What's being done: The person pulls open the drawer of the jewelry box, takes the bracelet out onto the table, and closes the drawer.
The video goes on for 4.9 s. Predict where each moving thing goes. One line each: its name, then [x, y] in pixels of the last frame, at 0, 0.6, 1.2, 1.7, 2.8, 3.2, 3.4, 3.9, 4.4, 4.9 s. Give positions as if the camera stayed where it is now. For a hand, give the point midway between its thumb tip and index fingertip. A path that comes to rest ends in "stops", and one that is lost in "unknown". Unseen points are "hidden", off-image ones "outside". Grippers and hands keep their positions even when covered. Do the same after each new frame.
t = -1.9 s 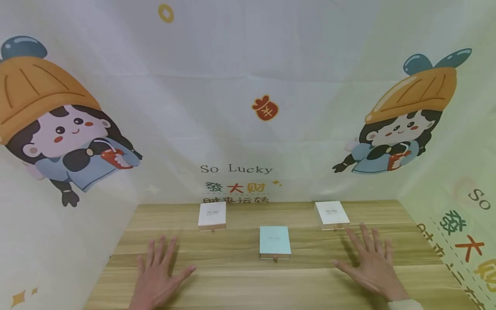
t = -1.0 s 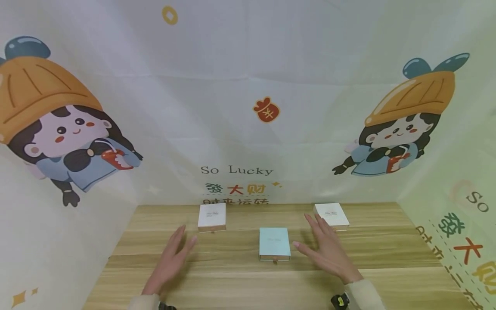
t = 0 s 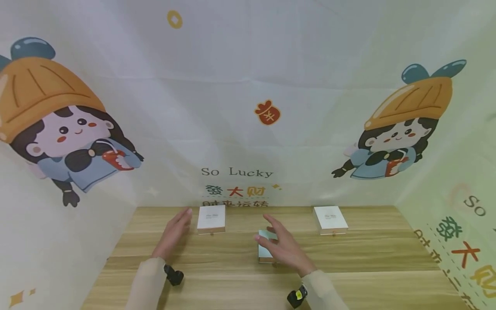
pale pink jewelry box with drawer: [212, 219] [212, 219] [212, 219] [211, 219] [209, 222] [207, 227] [207, 228] [205, 232] stops
left hand: [188, 204] [194, 200] [199, 202] [200, 203] [196, 211] [192, 220] [191, 223] [191, 233] [193, 236] [193, 224]
right hand: [254, 219] [234, 218] [224, 220] [220, 220] [220, 221] [220, 220] [221, 219] [219, 218] [218, 217] [221, 214]

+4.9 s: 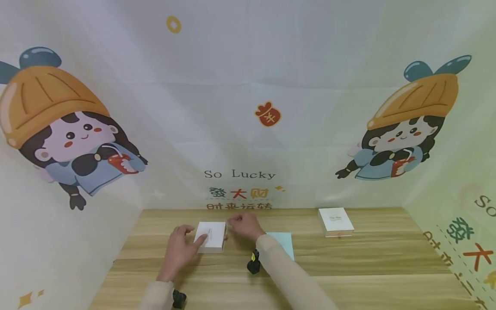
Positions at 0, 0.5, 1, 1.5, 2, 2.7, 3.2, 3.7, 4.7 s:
left hand: [197, 226] [209, 225] [216, 230] stops
right hand: [225, 216] [224, 227] [222, 232] [223, 232] [225, 231] [230, 231] [234, 231] [236, 231] [240, 232]

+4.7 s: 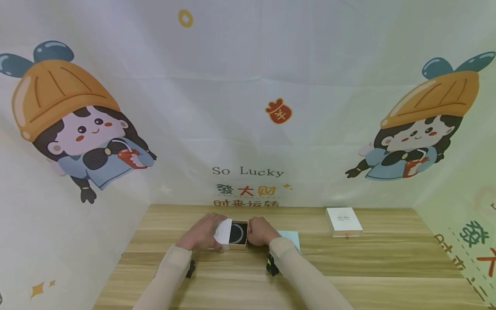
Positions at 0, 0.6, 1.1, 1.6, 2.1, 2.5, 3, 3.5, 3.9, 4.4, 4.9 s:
right hand: [246, 229] [249, 229] [250, 229] [253, 229] [258, 227] [257, 228] [254, 223] [238, 223] [233, 225] [231, 226] [231, 229]

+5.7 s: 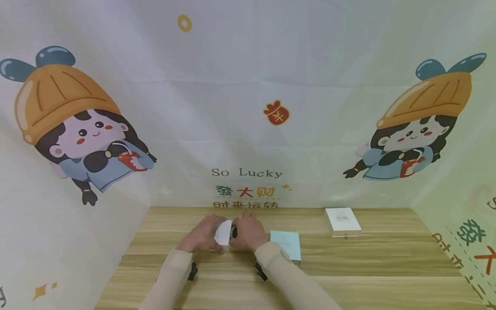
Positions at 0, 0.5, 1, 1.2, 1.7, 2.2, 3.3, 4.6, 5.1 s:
pale translucent bracelet: [241, 232] [241, 230] [243, 239] [239, 249] [226, 295] hidden outside stops
right hand: [228, 228] [230, 224] [230, 233] [227, 243] [214, 286] [214, 306] [215, 292] [234, 218] [249, 210]

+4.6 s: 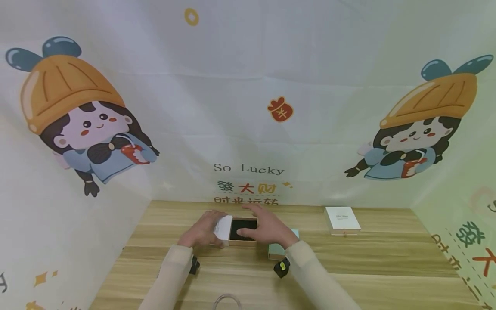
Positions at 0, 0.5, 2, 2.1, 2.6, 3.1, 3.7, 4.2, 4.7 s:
right hand: [235, 213] [249, 206] [254, 222] [254, 222] [254, 223] [251, 224] [251, 224] [249, 224] [245, 224]

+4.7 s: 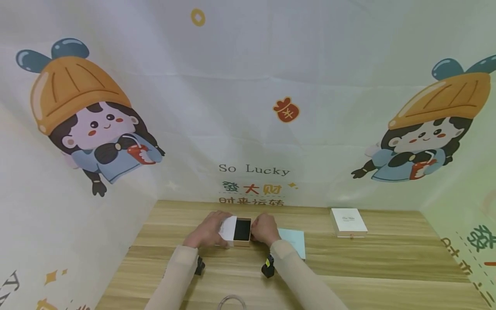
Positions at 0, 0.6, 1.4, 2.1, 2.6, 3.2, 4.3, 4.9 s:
left hand: [226, 225] [226, 224] [226, 225] [226, 224] [219, 215] [207, 226] [206, 225] [205, 220]
right hand: [250, 225] [243, 225] [232, 225] [234, 221] [232, 214] [228, 216] [231, 222] [233, 227]

